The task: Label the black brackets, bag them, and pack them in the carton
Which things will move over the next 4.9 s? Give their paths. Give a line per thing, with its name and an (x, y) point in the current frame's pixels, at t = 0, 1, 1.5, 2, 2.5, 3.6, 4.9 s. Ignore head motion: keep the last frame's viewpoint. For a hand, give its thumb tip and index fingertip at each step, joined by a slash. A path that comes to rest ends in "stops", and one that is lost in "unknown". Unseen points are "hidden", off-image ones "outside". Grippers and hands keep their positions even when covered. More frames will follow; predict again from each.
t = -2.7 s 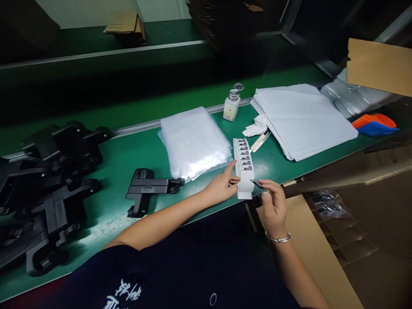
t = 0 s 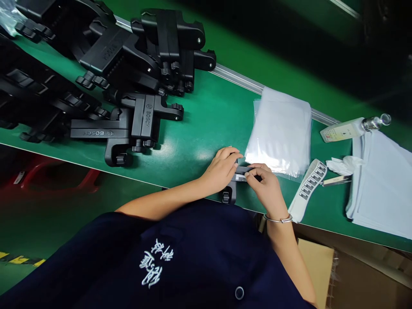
black plastic bracket: (235, 177) (235, 177) (235, 177) (238, 175) (240, 175) (332, 208) (338, 253)
clear plastic bag: hidden hidden hidden hidden hidden (278, 150) (252, 177)
left hand: (234, 164)/(243, 158) (234, 163)/(242, 158) (234, 163)/(243, 157) (232, 188)/(239, 180) (221, 178)/(226, 171) (269, 158)/(260, 158) (263, 202)/(267, 198)
right hand: (246, 173)/(247, 180) (247, 173)/(248, 181) (246, 174)/(247, 180) (256, 181)/(256, 163) (253, 182)/(252, 164) (329, 222)/(311, 208) (338, 266)/(345, 245)

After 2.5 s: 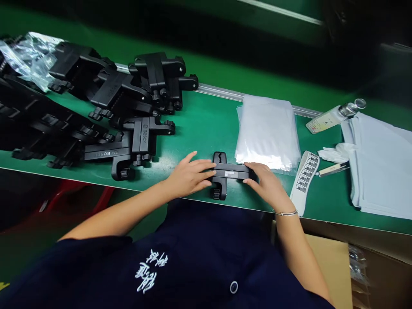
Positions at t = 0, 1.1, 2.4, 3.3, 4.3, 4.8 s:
black plastic bracket: (228, 173) (308, 189) (319, 230) (319, 225) (289, 185) (287, 165)
small barcode label: (230, 174) hidden hidden (334, 239) (288, 188) hidden
clear plastic bag: hidden (261, 146) (244, 175) (247, 164) (259, 165) (276, 169)
clear plastic bag: hidden hidden (238, 175) (245, 166) stops
left hand: (211, 179)/(217, 172) (253, 155)/(246, 156) (258, 198)/(263, 194) (264, 187)/(271, 174) (274, 186)/(282, 183) (289, 182)/(297, 182)
right hand: (243, 179)/(241, 163) (319, 207)/(303, 197) (334, 249)/(340, 229) (328, 247)/(337, 233) (291, 199)/(298, 192) (295, 181)/(302, 173)

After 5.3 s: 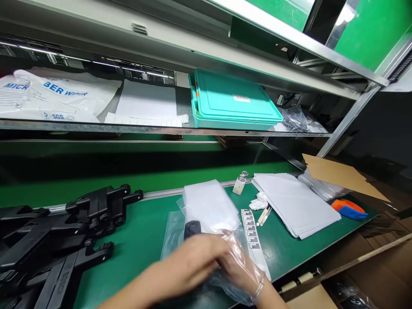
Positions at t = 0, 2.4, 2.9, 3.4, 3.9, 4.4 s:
black plastic bracket: hidden hidden outside (175, 252) (181, 259) (196, 263)
left hand: (218, 266)/(237, 249) outside outside (170, 260)/(178, 248) (168, 263)/(170, 241) (177, 283)/(177, 258)

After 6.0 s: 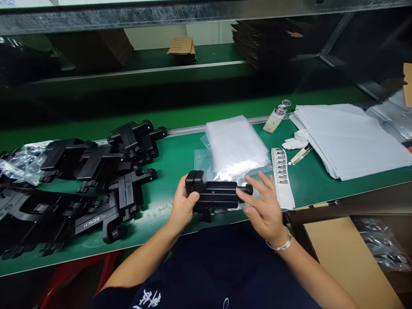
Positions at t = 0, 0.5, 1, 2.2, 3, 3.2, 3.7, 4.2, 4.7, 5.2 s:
black plastic bracket: (214, 194) (214, 189) (213, 187) (219, 181) (214, 174) (213, 172) (235, 193) (238, 187) (223, 188) (210, 192)
left hand: (197, 192)/(197, 177) (195, 185)/(194, 173) (195, 184)/(193, 171) (194, 182)/(198, 168) unknown
right hand: (255, 205)/(241, 203) (257, 199)/(249, 200) (244, 182)/(242, 192) (237, 177)/(237, 183) (217, 213)/(207, 200) (231, 195)/(234, 173) (242, 182)/(231, 184) (249, 198)/(251, 174) (238, 186)/(239, 184) (221, 205)/(223, 183)

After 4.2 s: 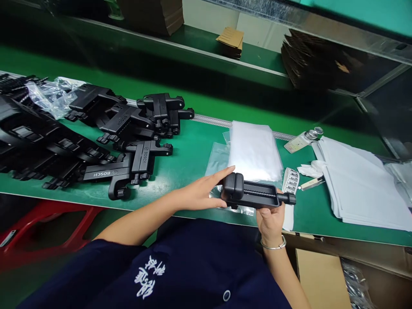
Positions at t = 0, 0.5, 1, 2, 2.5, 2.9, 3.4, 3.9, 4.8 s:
black plastic bracket: (251, 193) (235, 189) (222, 188) (223, 180) (223, 180) (223, 180) (223, 180) (218, 179) (219, 184)
white strip of barcode labels: (290, 193) (290, 193) (290, 193) (290, 193) (289, 209) (291, 205) (287, 204) (287, 196) (287, 196)
small barcode label: hidden hidden hidden (293, 212) (295, 209) (299, 202) (310, 213) (285, 200) (222, 184)
left hand: (226, 207)/(234, 168) (218, 169)/(228, 175) (226, 164)/(233, 168) (282, 205)/(287, 202) (287, 211)/(293, 196) (294, 205)/(293, 200) (292, 212)/(295, 200) (213, 168)/(219, 163) (215, 177)/(221, 169)
right hand: (263, 208)/(268, 186) (258, 193)/(255, 191) (239, 206)/(245, 186) (295, 204)/(293, 208) (307, 200)/(302, 208) (303, 208)/(300, 203) (311, 216)/(309, 215) (289, 205)/(286, 204) (228, 180)/(229, 185)

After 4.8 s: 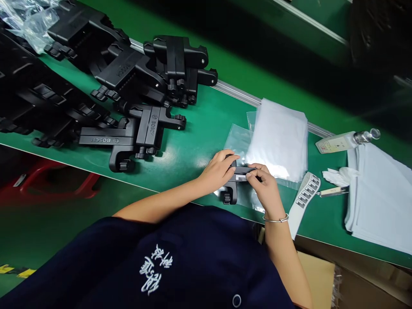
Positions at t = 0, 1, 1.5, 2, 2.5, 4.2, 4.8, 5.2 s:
black plastic bracket: (236, 177) (237, 177) (234, 176) (302, 208) (332, 217) (298, 205) (258, 215) (268, 208)
small barcode label: (241, 178) (243, 179) (239, 179) (307, 219) hidden (296, 218) hidden hidden
clear plastic bag: (243, 169) (243, 169) (243, 169) (244, 185) (257, 165) (294, 216) (267, 227) (279, 204)
left hand: (232, 167)/(240, 158) (236, 188)/(245, 186) (200, 164)/(206, 161) (232, 216)/(243, 201) (250, 194)/(261, 182) (283, 279)/(284, 294) (266, 209)/(275, 197) (267, 200)/(275, 163)
right hand: (247, 174)/(248, 180) (252, 184)/(252, 167) (245, 185)/(248, 168) (307, 228)/(328, 218) (338, 234)/(326, 218) (286, 223)/(306, 217) (272, 221)/(265, 208) (374, 226)/(369, 218)

